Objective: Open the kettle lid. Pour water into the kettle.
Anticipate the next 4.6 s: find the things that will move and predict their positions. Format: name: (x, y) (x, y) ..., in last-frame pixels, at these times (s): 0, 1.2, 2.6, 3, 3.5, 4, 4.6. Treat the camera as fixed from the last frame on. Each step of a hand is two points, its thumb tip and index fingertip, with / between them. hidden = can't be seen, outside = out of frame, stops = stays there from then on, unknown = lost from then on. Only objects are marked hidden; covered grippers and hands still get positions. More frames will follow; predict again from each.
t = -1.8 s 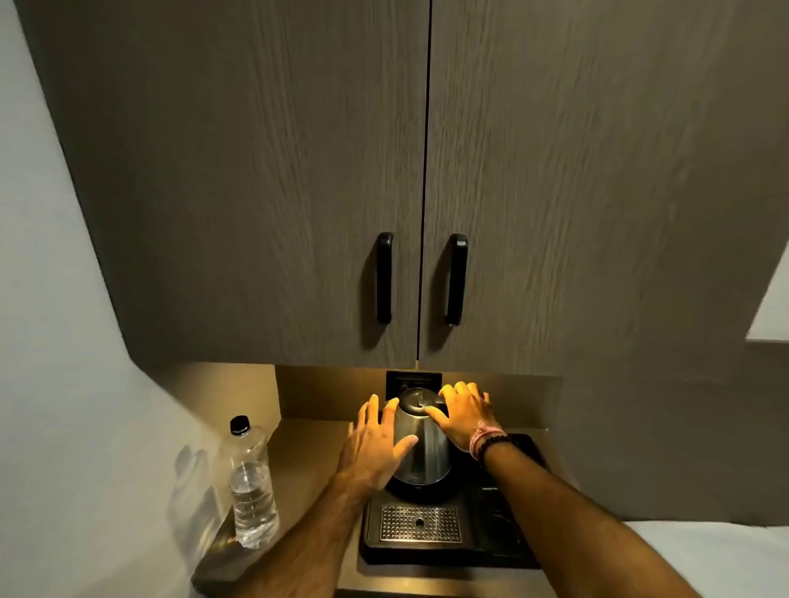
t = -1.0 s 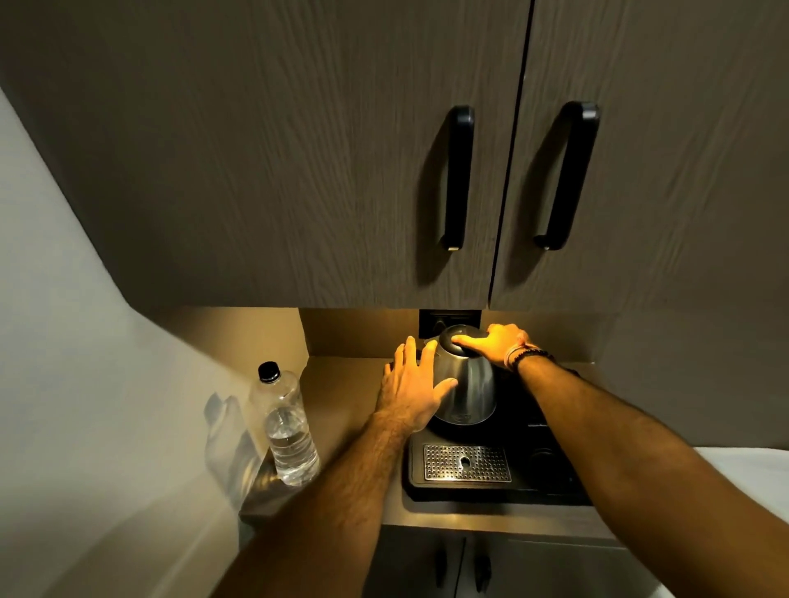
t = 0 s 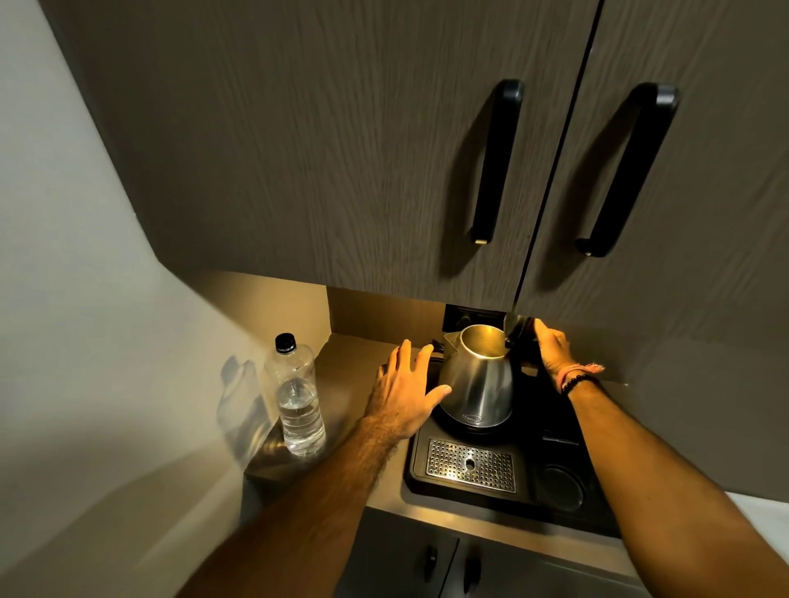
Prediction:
stainless steel electric kettle: (478, 379) (360, 394) stops
clear plastic water bottle: (297, 398) (297, 398) (297, 398) (297, 398) (293, 389) (287, 410) (274, 426)
black bottle cap: (285, 342) (288, 345) (338, 464) stops
left hand: (446, 384)/(425, 344) (307, 365)/(293, 339) (339, 466)/(336, 462) (338, 439)/(309, 443) (327, 379)/(281, 357) (332, 400)/(319, 355) (322, 418)/(309, 375)
right hand: (529, 324)/(518, 339) (394, 328)/(397, 359) (378, 335)/(387, 350) (390, 336)/(397, 349) (389, 337)/(392, 347) (393, 339)/(395, 351) (390, 343)/(412, 318)

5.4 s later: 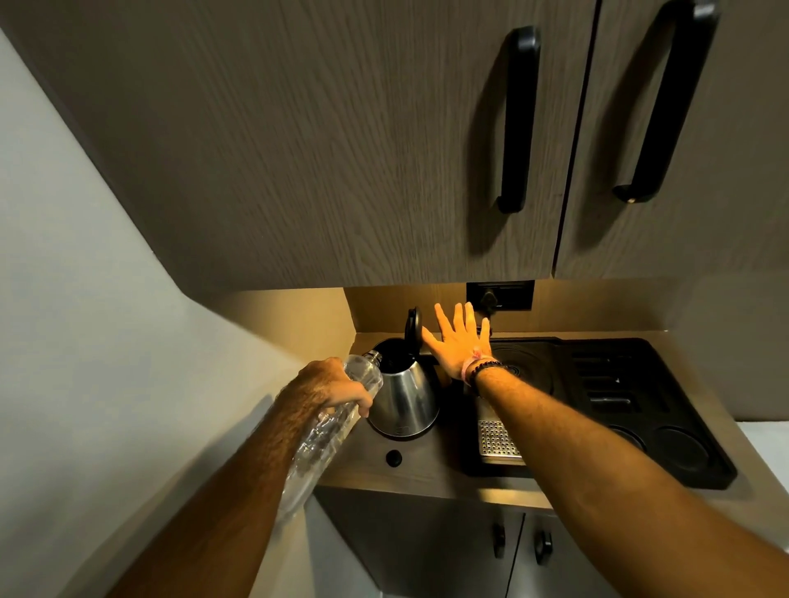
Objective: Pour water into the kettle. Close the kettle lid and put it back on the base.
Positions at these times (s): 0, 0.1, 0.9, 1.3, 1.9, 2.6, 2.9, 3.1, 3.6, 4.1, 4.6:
clear plastic water bottle: (327, 433) (325, 435) (328, 434) (330, 425) (331, 403) stops
black bottle cap: (393, 457) (393, 457) (393, 457) (393, 457) (393, 457) (384, 413) (380, 394) (324, 336) (318, 349) (319, 348) (313, 352)
left hand: (369, 417)/(342, 380) (368, 418)/(342, 380) (373, 413)/(344, 377) (364, 391)/(325, 366) (366, 386)/(306, 379) (390, 456)/(392, 451) (388, 392)/(382, 380) (332, 333)/(321, 326) (326, 349)/(314, 336) (324, 344)/(310, 320) (426, 374)/(371, 336)
right hand: (423, 330)/(441, 305) (422, 331)/(440, 306) (419, 328)/(440, 304) (421, 331)/(439, 308) (419, 333)/(438, 309) (424, 336)/(441, 314) (425, 341)/(440, 318) (424, 343)/(438, 318) (423, 349)/(432, 318) (396, 336)/(411, 317) (423, 354)/(426, 332)

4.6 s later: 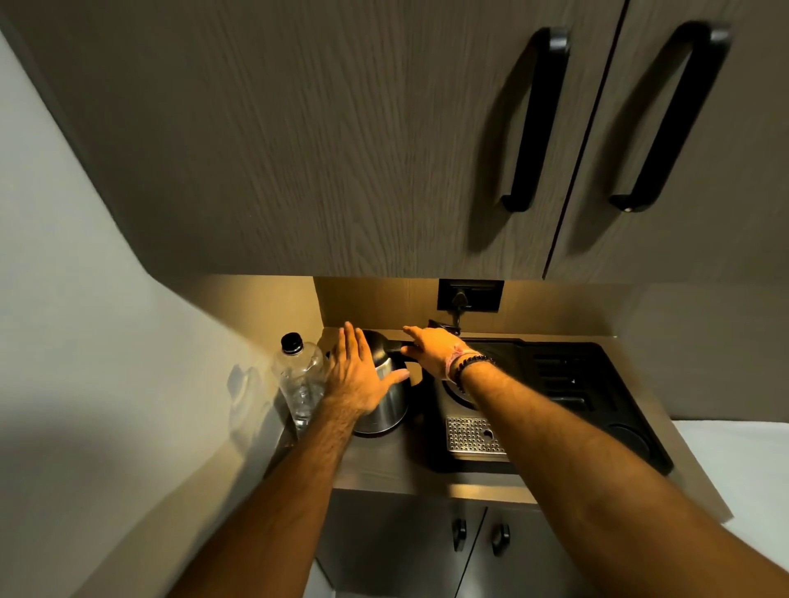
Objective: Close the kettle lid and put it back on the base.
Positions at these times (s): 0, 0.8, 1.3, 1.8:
stainless steel electric kettle: (381, 385) (394, 370) (472, 346) (502, 347)
left hand: (407, 368)/(352, 328) (404, 340)/(354, 311) (470, 320)/(438, 315) (495, 323)/(461, 317)
right hand: (404, 348)/(406, 327) (413, 348)/(419, 335) (508, 333)/(509, 320) (539, 331)/(536, 316)

